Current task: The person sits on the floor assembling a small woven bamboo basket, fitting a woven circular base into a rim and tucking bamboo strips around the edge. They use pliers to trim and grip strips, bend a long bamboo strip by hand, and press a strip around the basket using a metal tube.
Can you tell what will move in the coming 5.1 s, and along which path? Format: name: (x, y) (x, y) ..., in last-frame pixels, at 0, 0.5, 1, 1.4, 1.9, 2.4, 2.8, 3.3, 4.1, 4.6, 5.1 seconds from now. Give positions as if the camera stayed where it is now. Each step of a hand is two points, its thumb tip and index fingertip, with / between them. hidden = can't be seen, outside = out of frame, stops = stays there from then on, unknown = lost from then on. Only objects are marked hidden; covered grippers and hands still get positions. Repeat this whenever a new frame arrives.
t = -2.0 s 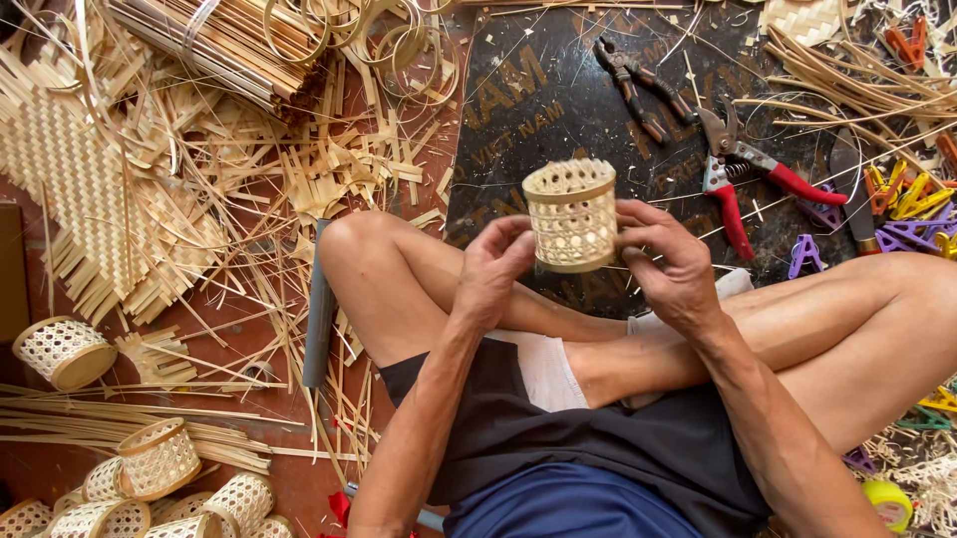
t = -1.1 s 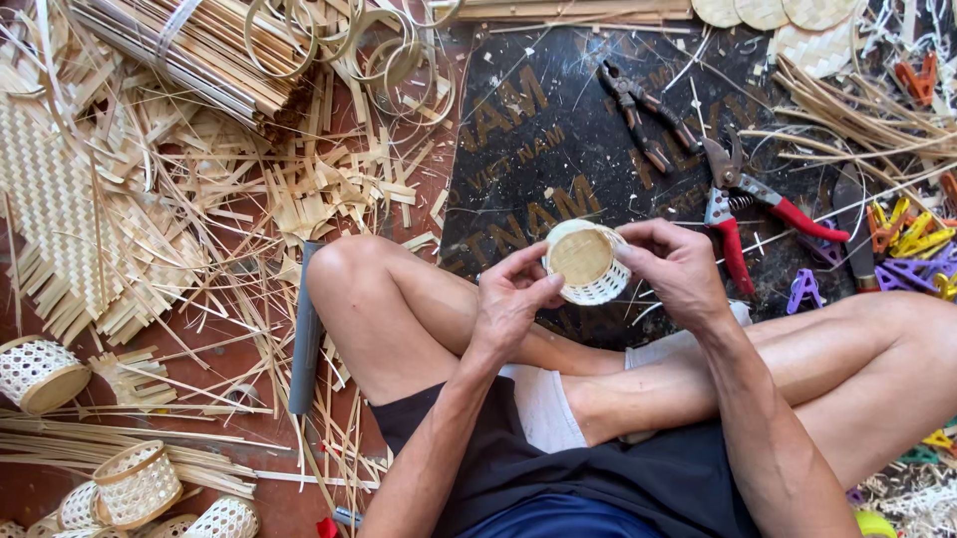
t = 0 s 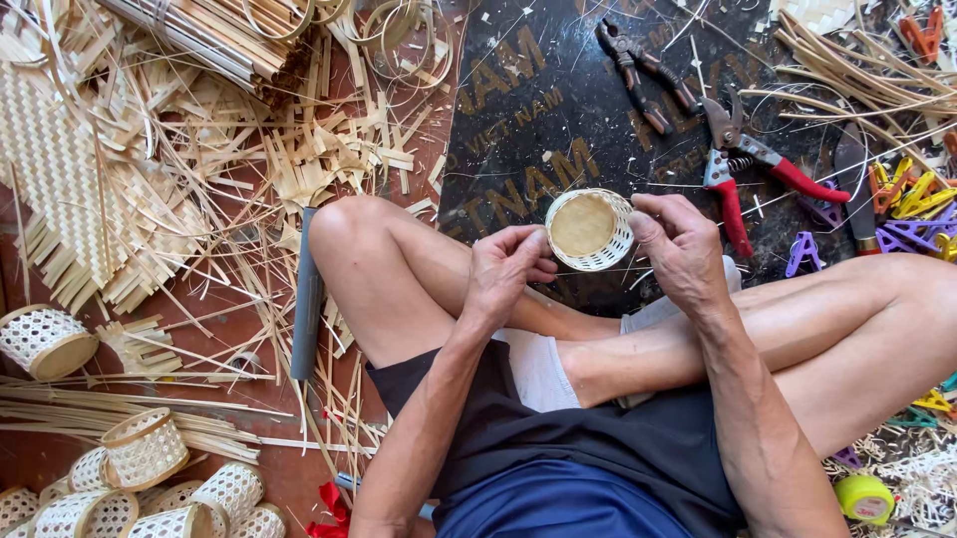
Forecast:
small woven bamboo basket: (589, 229) (588, 216) (588, 216) (588, 216) (594, 219) (575, 275) (590, 278) (595, 284) (597, 288) stops
gray tube: (307, 294) (307, 294) (314, 284) (259, 283) (859, 306) (715, 380) (666, 346) (652, 336) (659, 328) (643, 327) (651, 312)
left hand: (541, 234)/(551, 231) (528, 244)/(530, 240) (301, 257)/(282, 249) (304, 305)/(269, 292) (570, 221)/(550, 186) (548, 284)/(538, 255) (565, 255)/(565, 239) (572, 280)/(572, 263) (573, 279)/(572, 265) (578, 279)/(577, 268) (579, 272)/(581, 254)
right hand: (634, 219)/(633, 201) (702, 199)/(698, 184) (862, 199)/(858, 194) (734, 203)/(728, 183) outside (861, 491)/(877, 506) (733, 420)/(738, 367) (728, 398)/(702, 338) (723, 363)/(685, 318) (677, 355)/(649, 322) (721, 391)/(697, 346)

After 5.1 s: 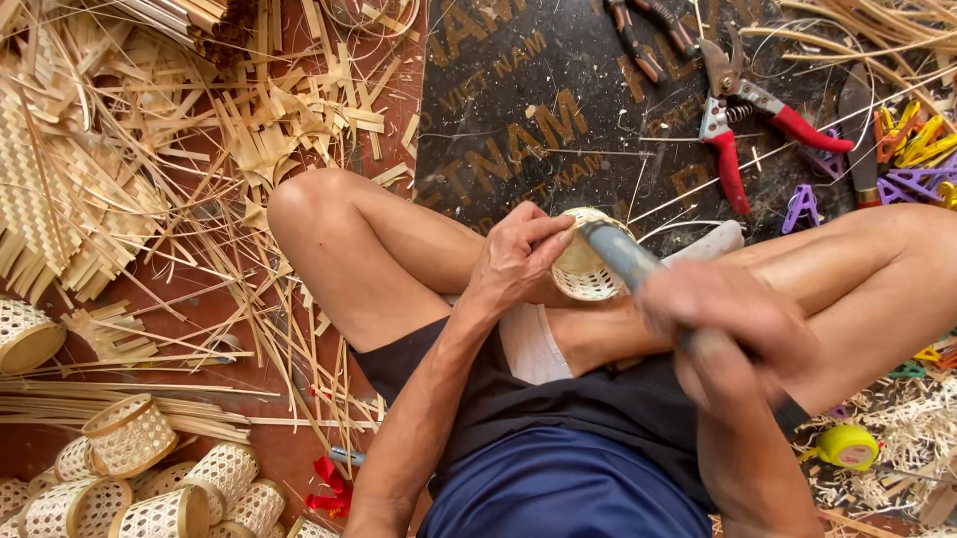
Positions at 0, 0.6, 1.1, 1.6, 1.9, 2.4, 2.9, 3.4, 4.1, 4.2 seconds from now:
small woven bamboo basket: (591, 256) (593, 254) (601, 252) (613, 255) (617, 256) (617, 257) (592, 244) (599, 245) (607, 258) (609, 256)
gray tube: (646, 276) (636, 291) (647, 269) (695, 317) (655, 295) (690, 290) (705, 318) (649, 275) (669, 297) (682, 312)
left hand: (568, 234)/(569, 214) (569, 235)/(571, 219) (575, 237)/(576, 222) (586, 242)/(597, 219) (584, 244)/(594, 225) (589, 251)/(588, 223) (571, 227)/(569, 201) (571, 223)/(572, 207) (583, 237)/(583, 231) (585, 238)/(587, 226)
right hand: (724, 363)/(697, 315) (676, 327)/(653, 304) (702, 315)/(675, 285) (783, 385)/(751, 345) (711, 329)/(677, 310) (777, 329)/(741, 298) (804, 388)/(763, 346) (711, 329)/(687, 302) (744, 354)/(718, 336) (731, 344)/(704, 330)

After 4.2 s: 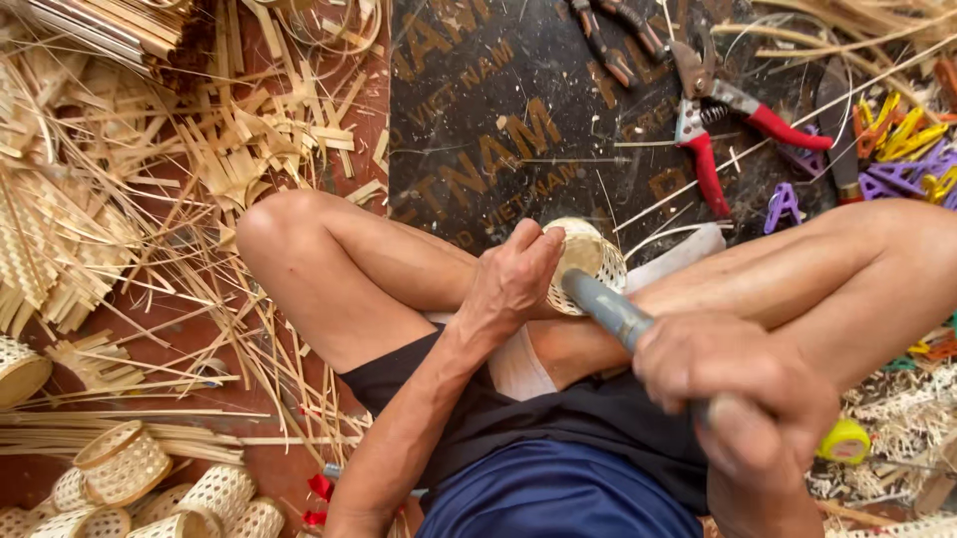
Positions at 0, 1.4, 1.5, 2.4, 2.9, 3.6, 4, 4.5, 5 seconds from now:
small woven bamboo basket: (583, 266) (568, 263) (569, 263) (587, 271) (569, 268) (565, 267) (581, 269) (562, 265) (572, 267)
gray tube: (643, 339) (572, 338) (598, 348) (636, 396) (636, 414) (632, 378) (666, 401) (708, 438) (617, 411)
left hand: (559, 247)/(560, 236) (547, 249)/(540, 237) (547, 252)/(539, 242) (589, 246)/(571, 239) (542, 248)/(565, 224) (542, 274)/(535, 233) (543, 266)/(556, 244) (536, 258)/(533, 224) (542, 256)/(541, 240)
right hand: (692, 373)/(666, 357) (655, 392)/(613, 363) (682, 397)/(639, 370) (695, 397)/(651, 366) (731, 425)/(691, 389) (679, 353)/(637, 330) (724, 382)/(663, 356) (802, 440)/(732, 386) (681, 413)/(628, 380)

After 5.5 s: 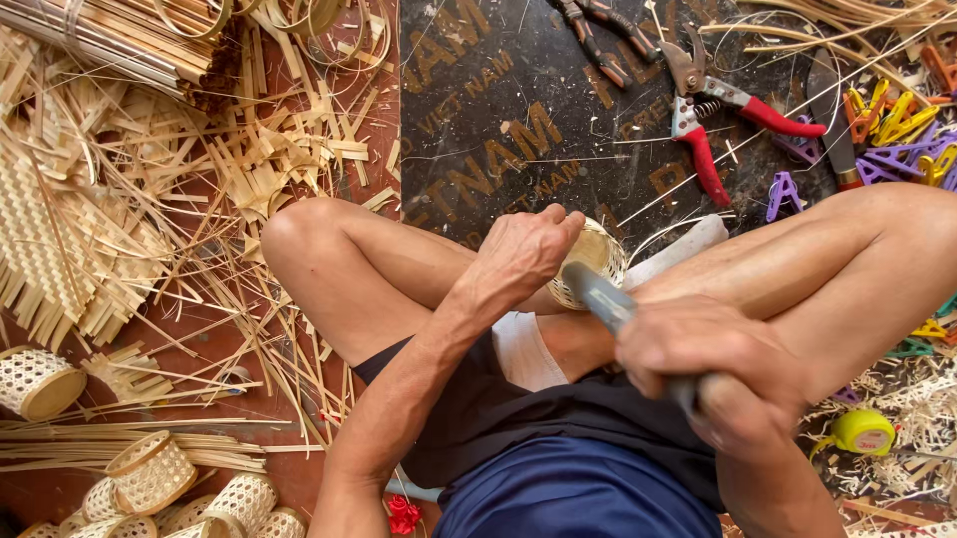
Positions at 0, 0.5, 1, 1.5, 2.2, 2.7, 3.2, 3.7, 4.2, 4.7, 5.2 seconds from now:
small woven bamboo basket: (586, 265) (533, 230) (561, 226) (536, 150) (549, 178) (547, 193) (547, 198) (527, 133) (517, 111) (518, 130) (522, 145)
gray tube: (628, 327) (794, 155) (577, 0) (548, 92) stops
left hand: (564, 233)/(564, 229) (515, 202)/(510, 192) (525, 231)/(518, 209) (492, 162)/(500, 155) (524, 175)/(511, 149) (512, 168)/(520, 150) (524, 166)/(521, 171) (485, 171)/(456, 97) (521, 156)/(480, 80) (508, 172)/(472, 103) (483, 106)/(498, 113)
right hand: (719, 379)/(651, 347) outside/(946, 218) outside (584, 141)/(572, 137) (554, 140)/(544, 112) (554, 152)/(552, 137) (541, 162)/(559, 151) (555, 171)/(556, 117) (562, 110)/(555, 91) (564, 119)/(549, 102) (549, 97)/(547, 108)

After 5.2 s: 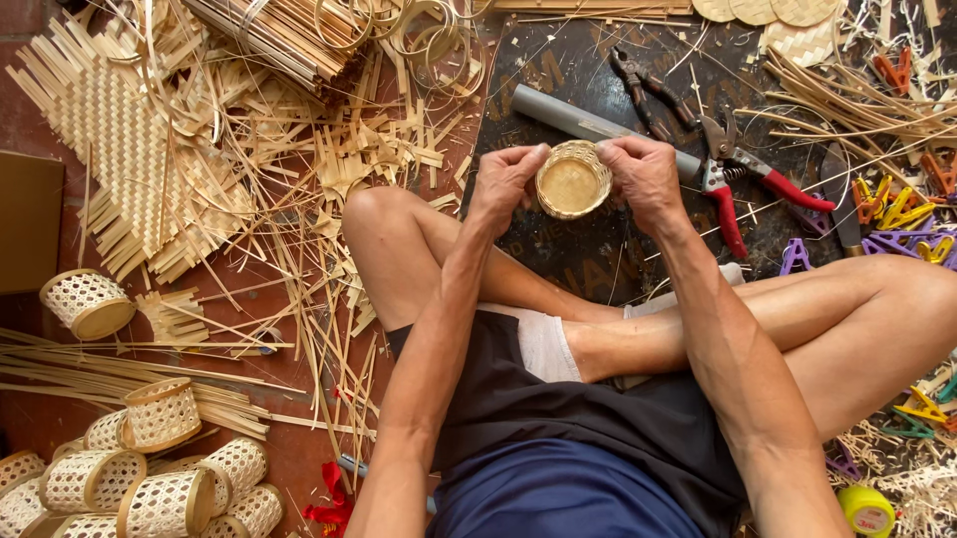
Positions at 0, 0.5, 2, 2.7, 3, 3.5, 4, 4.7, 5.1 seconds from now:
small woven bamboo basket: (573, 179) (575, 178) (561, 162) (575, 174) (564, 170) (579, 221) (582, 234) (586, 239) (578, 248)
left hand: (549, 139)/(558, 150) (564, 195)/(547, 142) (565, 197)/(528, 125) (582, 224)/(544, 138) (562, 200)/(534, 133) (555, 224)/(548, 185) (550, 219)/(552, 216) (548, 231)/(545, 219) (550, 223)/(547, 207)
right hand: (602, 145)/(598, 155) (609, 189)/(602, 172) (609, 160)/(623, 134) (595, 184)/(600, 170) (654, 149)/(648, 139) (611, 191)/(610, 185) (605, 211)/(604, 209) (619, 234)/(626, 227) (608, 253)/(626, 232)

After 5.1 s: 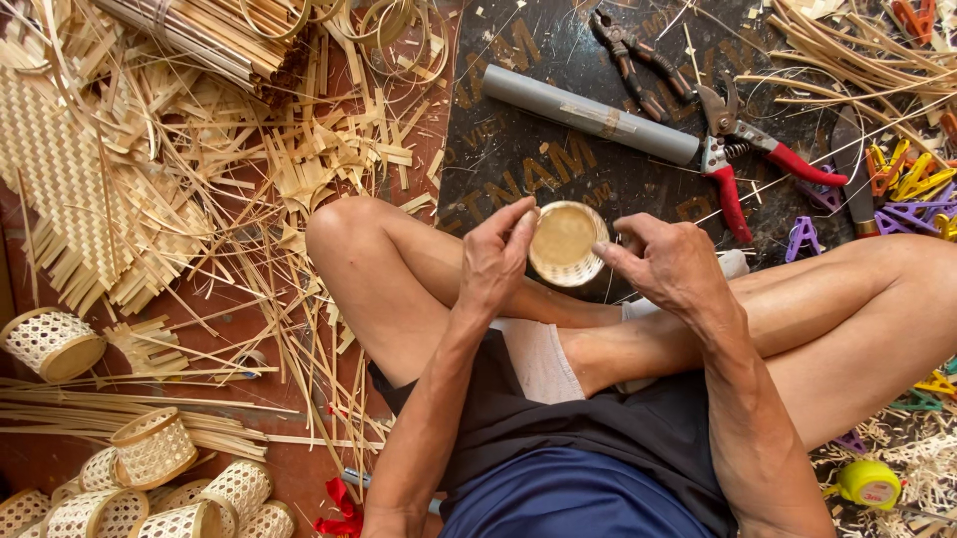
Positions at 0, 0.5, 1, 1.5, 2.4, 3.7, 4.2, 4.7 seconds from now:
small woven bamboo basket: (567, 244) (572, 252) (572, 254) (573, 257) (572, 241) (578, 237) (575, 233) (576, 221)
left hand: (535, 220)/(529, 201) (545, 220)/(545, 220) (546, 224)/(551, 222) (559, 225)/(551, 230) (543, 240)/(538, 224) (547, 219)/(549, 205) (549, 225)/(536, 194) (545, 227)/(538, 205)
right hand: (599, 247)/(617, 221) (584, 215)/(590, 213) (574, 223)/(591, 226) (580, 222)/(589, 227) (604, 232)/(604, 216) (604, 206)/(611, 212) (599, 208)/(605, 205) (600, 196)/(604, 187)

